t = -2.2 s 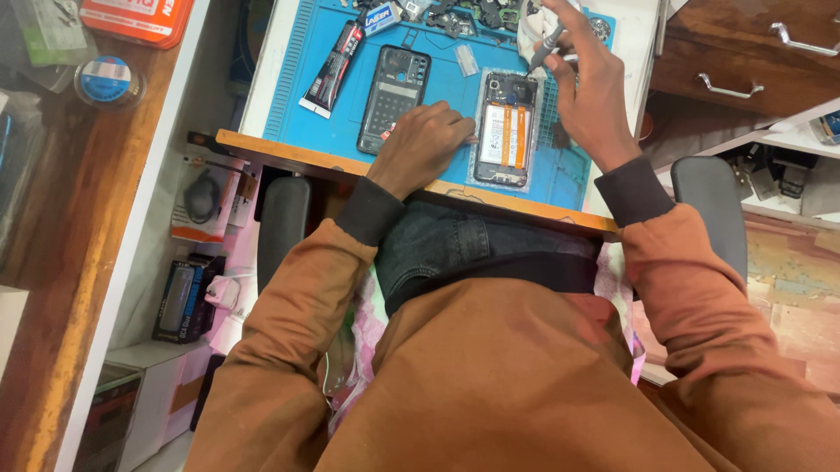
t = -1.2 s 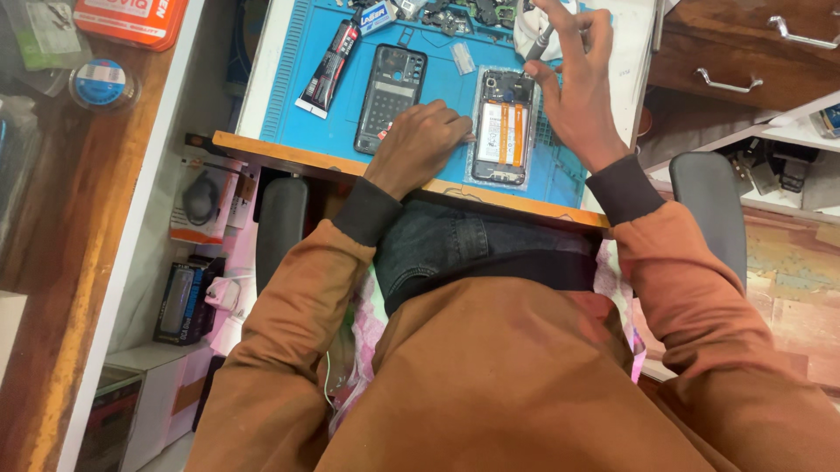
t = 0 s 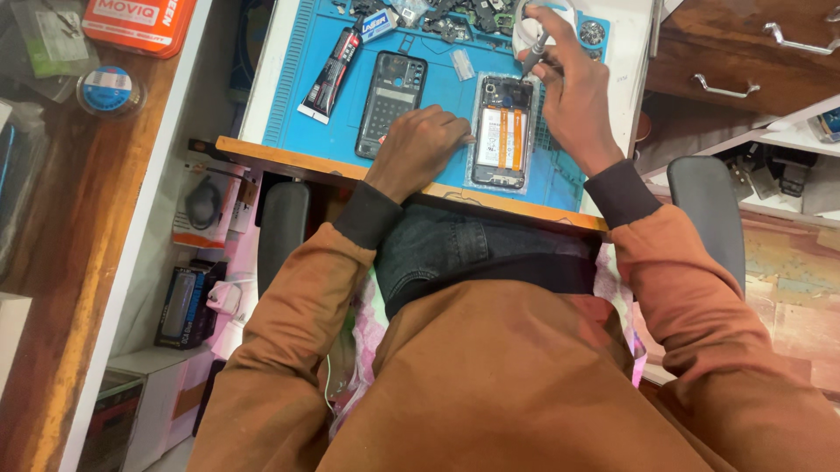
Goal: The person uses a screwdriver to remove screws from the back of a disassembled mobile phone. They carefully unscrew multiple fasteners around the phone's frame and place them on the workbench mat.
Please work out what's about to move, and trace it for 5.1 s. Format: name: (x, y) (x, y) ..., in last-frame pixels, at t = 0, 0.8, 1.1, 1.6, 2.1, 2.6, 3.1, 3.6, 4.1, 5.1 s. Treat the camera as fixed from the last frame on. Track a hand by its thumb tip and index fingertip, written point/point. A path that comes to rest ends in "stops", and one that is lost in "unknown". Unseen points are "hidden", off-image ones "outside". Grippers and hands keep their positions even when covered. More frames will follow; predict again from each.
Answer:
silver precision screwdriver: (535, 50) (534, 51) (545, 52) (514, 79) (515, 78) (555, 32) (537, 40) stops
left hand: (471, 141)/(457, 138) (467, 122)/(458, 121) (469, 123)/(462, 121) (473, 124)/(464, 118) (471, 124)/(464, 120) (469, 129)/(459, 129) (469, 132)/(456, 133) (469, 133)/(455, 135) (468, 135)/(455, 136) (474, 142)/(488, 109)
right hand: (542, 64)/(534, 8) (527, 69)/(528, 20) (521, 71)/(570, 13) (494, 101)/(543, 36) (497, 100)/(548, 34) (541, 45)/outside (521, 55)/(558, 7) (527, 49)/(577, 4) (521, 39)/outside (518, 42)/(567, 3)

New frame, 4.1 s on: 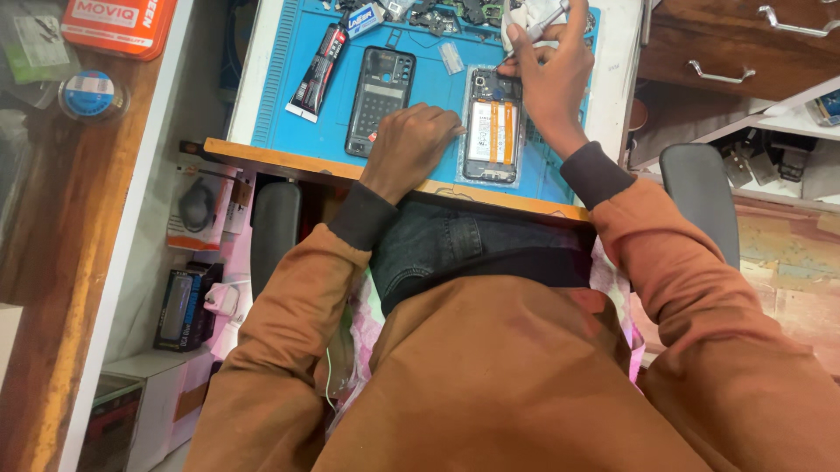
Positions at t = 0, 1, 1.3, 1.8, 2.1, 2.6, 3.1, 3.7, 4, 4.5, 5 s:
silver precision screwdriver: (537, 29) (533, 28) (533, 29) (520, 27) (509, 36) (509, 35) (511, 35) (507, 34) (537, 40) (519, 82) (512, 84)
left hand: (461, 131)/(447, 133) (467, 137)/(480, 104) (465, 136)/(476, 114) (468, 136)/(477, 115) (460, 137)/(478, 112) (463, 138)/(479, 112) (455, 138)/(478, 111) (472, 143)/(479, 117) (466, 130)/(459, 130) stops
right hand: (513, 32)/outside (509, 35)/outside (512, 34)/outside (497, 40)/outside (506, 42)/(503, 4) (507, 52)/outside (515, 49)/outside (497, 61)/(499, 9) (515, 56)/outside (501, 95)/(555, 37) (492, 103)/(542, 37)

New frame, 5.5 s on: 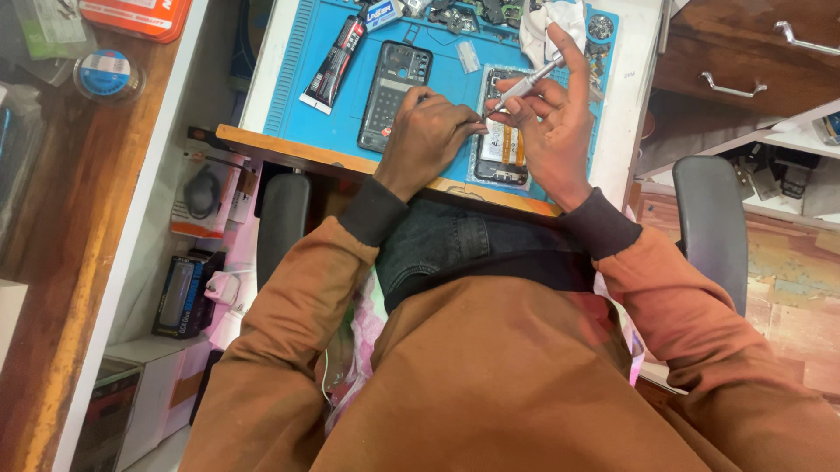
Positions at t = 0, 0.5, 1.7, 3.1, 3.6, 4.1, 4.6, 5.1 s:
silver precision screwdriver: (525, 85) (526, 84) (582, 37) (556, 41) (561, 37) (552, 44) (561, 38) (553, 44)
left hand: (484, 128)/(471, 126) (486, 127)/(473, 124) (487, 146)/(489, 123) stops
right hand: (505, 104)/(557, 38) (505, 104)/(557, 40) (565, 54)/(620, 3) (561, 45)/(570, 2) (559, 46)/outside (554, 47)/outside (556, 52)/(579, 2) (553, 46)/outside

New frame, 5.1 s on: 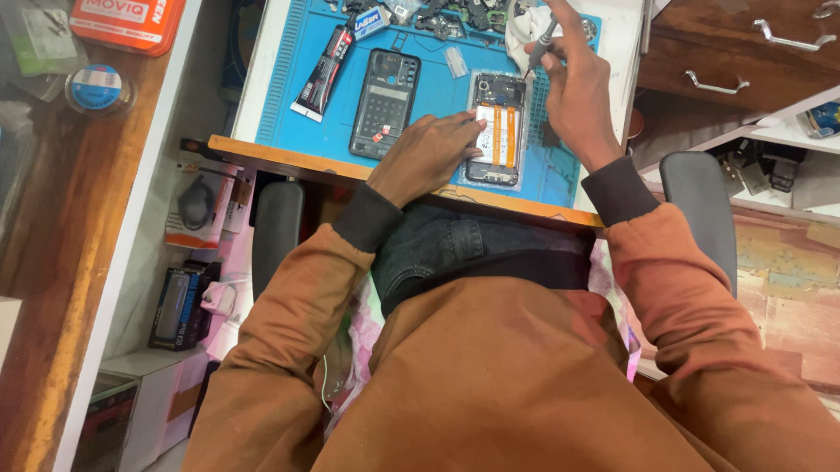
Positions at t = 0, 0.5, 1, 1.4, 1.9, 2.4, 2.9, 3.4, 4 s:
silver precision screwdriver: (541, 47) (548, 40) (541, 45) (552, 41) (550, 68) (536, 70) (531, 70) (531, 71) (546, 86)
left hand: (478, 153)/(480, 125) (477, 152)/(480, 124) (479, 153)/(480, 125) (479, 152)/(481, 125) (475, 132)/(466, 130) (477, 140)/(463, 134) stops
right hand: (541, 49)/outside (536, 49)/outside (541, 46)/(548, 5) (542, 46)/outside (547, 78)/(557, 26) (504, 111)/(505, 92) (503, 104)/(508, 91) (506, 105)/(509, 92) (540, 80)/(527, 55)

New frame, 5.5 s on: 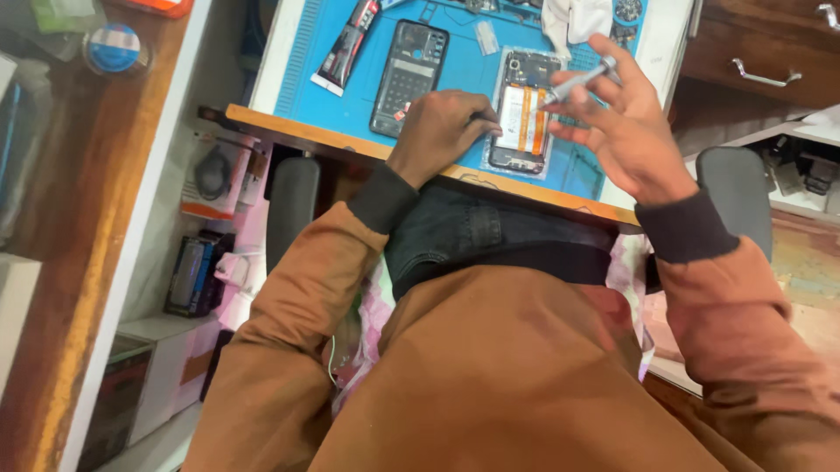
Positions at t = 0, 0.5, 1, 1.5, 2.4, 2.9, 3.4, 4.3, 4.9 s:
silver precision screwdriver: (575, 83) (598, 120) (594, 125) (595, 124) (565, 129) (556, 125) (520, 125) (558, 124) (571, 121)
left hand: (497, 129)/(491, 123) (513, 162)/(507, 150) (513, 159)/(516, 146) (513, 162)/(514, 149) (509, 165)/(510, 154) (510, 160)/(505, 147) (523, 162)/(519, 149) (523, 156)/(509, 149) (522, 157)/(510, 149)
right hand: (578, 96)/(593, 40) (583, 130)/(634, 79) (581, 132)/(633, 81) (580, 133)/(639, 76) (557, 145)/(566, 81) (563, 145)/(560, 86) (547, 153)/(534, 120) (565, 142)/(556, 96) (574, 132)/(602, 66)

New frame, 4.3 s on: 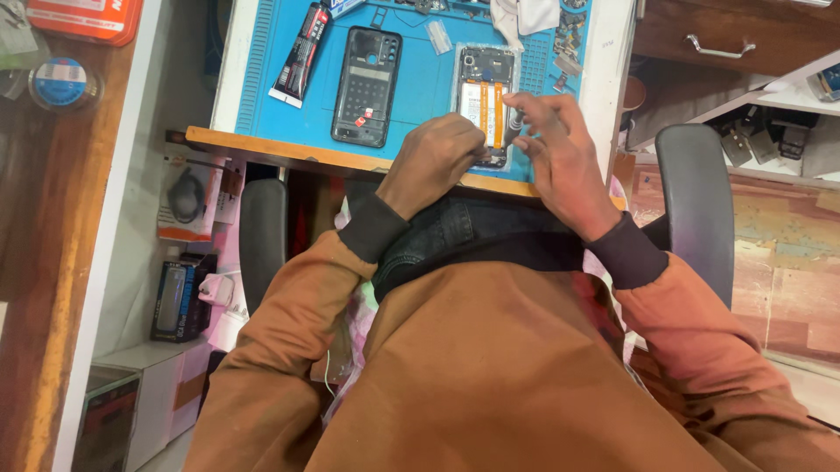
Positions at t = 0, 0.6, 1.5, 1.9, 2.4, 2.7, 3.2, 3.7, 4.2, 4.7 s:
left hand: (488, 155)/(473, 149) (487, 157)/(475, 150) (483, 153)/(474, 142) (483, 154)/(470, 146) (480, 154)/(465, 148) (480, 157)/(467, 149) (481, 159)/(472, 148) (478, 159)/(471, 142) (476, 158)/(471, 143) (479, 160)/(476, 132)
right hand: (526, 138)/(510, 96) (534, 128)/(551, 63) (526, 133)/(516, 90) (513, 135)/(521, 85) (520, 139)/(505, 96) (530, 139)/(514, 101) (523, 143)/(510, 95) (517, 139)/(513, 90) (504, 137)/(549, 71) (506, 130)/(550, 68)

